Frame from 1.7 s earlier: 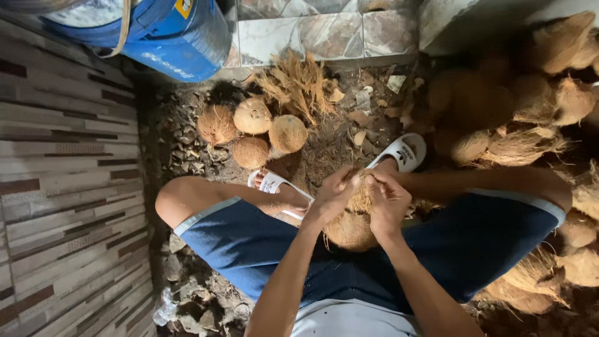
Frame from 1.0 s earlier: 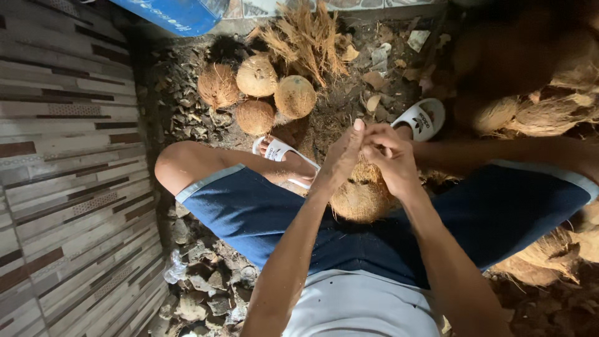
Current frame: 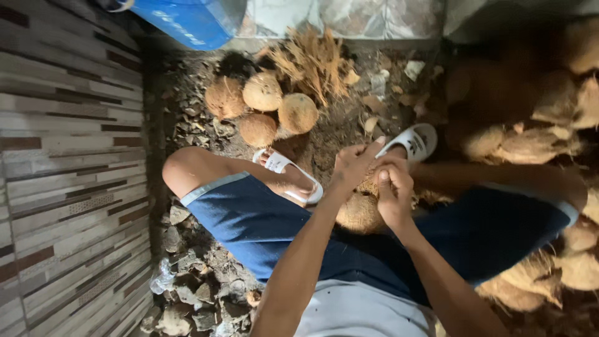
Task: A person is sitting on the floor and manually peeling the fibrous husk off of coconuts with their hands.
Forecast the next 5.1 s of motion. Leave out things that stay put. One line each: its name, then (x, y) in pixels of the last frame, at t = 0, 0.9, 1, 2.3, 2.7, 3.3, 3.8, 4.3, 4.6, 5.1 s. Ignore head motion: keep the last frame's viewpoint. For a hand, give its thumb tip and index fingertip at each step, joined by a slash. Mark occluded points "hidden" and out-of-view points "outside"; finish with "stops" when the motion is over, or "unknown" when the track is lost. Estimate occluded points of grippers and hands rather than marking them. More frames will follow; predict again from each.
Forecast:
left hand: (384, 146)/(370, 174) (380, 144)/(372, 172) (362, 143)/(363, 171) (372, 149)/(365, 170) (384, 152)/(370, 174) (353, 145)/(362, 171) (356, 156)/(356, 169) (371, 151)/(348, 147) (367, 157)/(360, 161) (369, 158)/(354, 150)
right hand: (384, 173)/(376, 191) (395, 170)/(382, 189) (387, 167)/(374, 175) (383, 155)/(374, 171) (412, 166)/(398, 173) (368, 171)/(367, 169) (376, 165)/(368, 183) (386, 170)/(371, 184) (364, 185)/(366, 162) (375, 157)/(368, 182)

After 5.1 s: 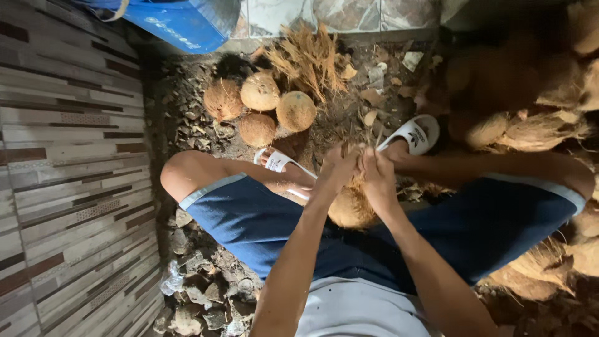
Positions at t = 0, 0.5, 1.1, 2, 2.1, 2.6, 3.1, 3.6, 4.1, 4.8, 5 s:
partly husked brown coconut: (353, 201) (346, 202) (351, 200) (350, 199) (350, 198) (351, 195) (347, 193) (307, 137) (318, 176) (334, 200) (330, 207)
tuft of coconut husk fibers: hidden (374, 181) (387, 163) (385, 155) (390, 163) (422, 190) (417, 234) (452, 237) (363, 117) (327, 42) (315, 34)
left hand: (363, 154)/(350, 147) (356, 145)/(353, 161) (349, 139)/(354, 158) (363, 141)/(337, 150) (354, 149)/(348, 152) (360, 148)/(354, 158) (350, 148)/(326, 145) (279, 92)/(278, 94) (323, 152)/(323, 146) (303, 188)/(300, 184) (301, 191)/(301, 192)
right hand: (371, 153)/(365, 178) (366, 184)/(360, 201) (377, 163)/(362, 174) (380, 161)/(368, 164) (382, 164)/(375, 178) (406, 192)/(403, 205) (400, 241)/(394, 257) (433, 242)/(422, 249) (344, 144)/(358, 126) (328, 52)/(325, 45) (305, 35)/(332, 36)

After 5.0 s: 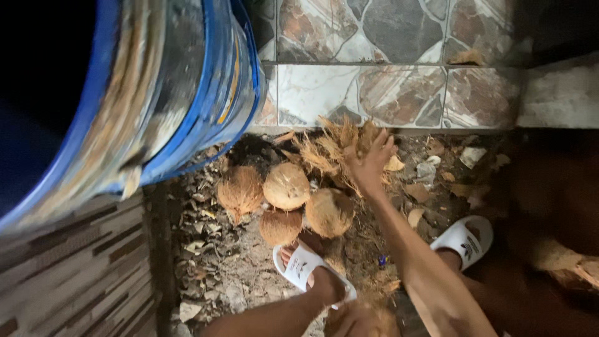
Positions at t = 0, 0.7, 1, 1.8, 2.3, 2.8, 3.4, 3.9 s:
partly husked brown coconut: (363, 321) (367, 325) (370, 328) outside outside outside outside outside
left hand: (328, 297)/(327, 291) (352, 291)/(337, 290) (330, 279)/(330, 281) outside outside outside outside outside
right hand: (357, 147)/(383, 135) (313, 166)/(325, 173) (362, 177)/(383, 142) outside/(420, 325) outside outside outside outside

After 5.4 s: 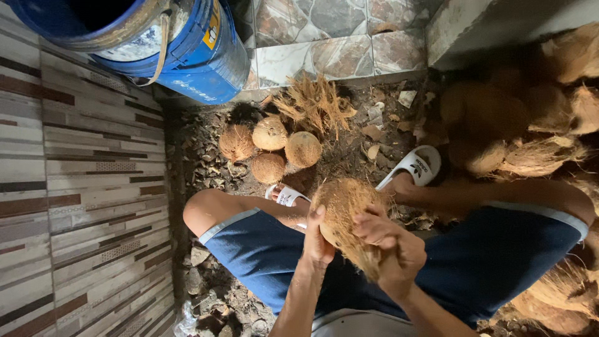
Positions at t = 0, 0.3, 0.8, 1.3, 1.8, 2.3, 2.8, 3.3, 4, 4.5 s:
partly husked brown coconut: (350, 218) (356, 214) (373, 218) (371, 233) (368, 232) (372, 230) (373, 226) (364, 234) (359, 234) (356, 232)
left hand: (324, 213)/(336, 192) (331, 214)/(334, 190) (385, 254)/(375, 205) (358, 197)/(367, 205) (376, 196)/(376, 205) (396, 186)/(389, 200) (388, 184)/(383, 190) (378, 186)/(375, 201) (371, 190)/(369, 201) (371, 182)/(371, 196)
right hand: (386, 247)/(367, 245) (407, 222)/(389, 238) (393, 209)/(380, 220) (375, 222)/(370, 207) (384, 209)/(375, 226) (408, 217)/(400, 235) (391, 217)/(381, 208) (368, 206)/(368, 203) (372, 208)/(359, 219) (369, 214)/(357, 227)

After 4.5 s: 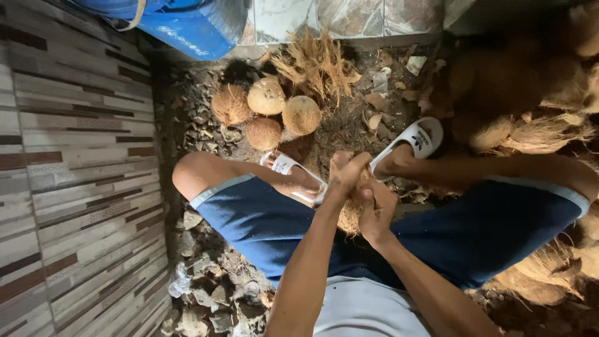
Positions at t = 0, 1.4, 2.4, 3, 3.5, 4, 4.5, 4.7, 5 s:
left hand: (372, 158)/(370, 172) (377, 150)/(370, 174) (372, 148)/(361, 153) (385, 159)/(372, 164) (372, 156)/(364, 168) (378, 165)/(368, 169) (367, 159)/(363, 170) (379, 157)/(366, 165) (377, 158)/(370, 166)
right hand: (369, 190)/(355, 202) (379, 164)/(370, 172) (376, 176)/(362, 172) (386, 188)/(373, 200) (374, 171)/(362, 184) (376, 188)/(368, 204) (369, 175)/(359, 184) (373, 177)/(362, 198) (368, 194)/(367, 208)

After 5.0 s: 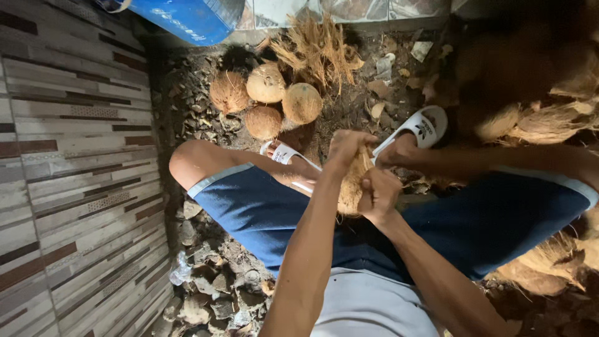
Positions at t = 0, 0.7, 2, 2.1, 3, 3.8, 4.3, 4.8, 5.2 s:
small tuft of coconut husk fibers: hidden hidden hidden hidden hidden (366, 158) (379, 184) (370, 162) (390, 176)
left hand: (378, 146)/(370, 154) (369, 141)/(364, 147) (360, 139)/(356, 149) (355, 135)/(356, 145) (360, 136)/(349, 140) (348, 118)/(349, 129) (367, 146)/(351, 134) (360, 149)/(335, 133) (349, 148)/(341, 143)
right hand: (368, 182)/(366, 197) (366, 164)/(355, 179) (359, 190)/(355, 206) (355, 191)/(351, 210) (374, 164)/(359, 184) (350, 172)/(360, 159) (360, 177)/(363, 203) (352, 177)/(360, 164) (376, 163)/(373, 188)

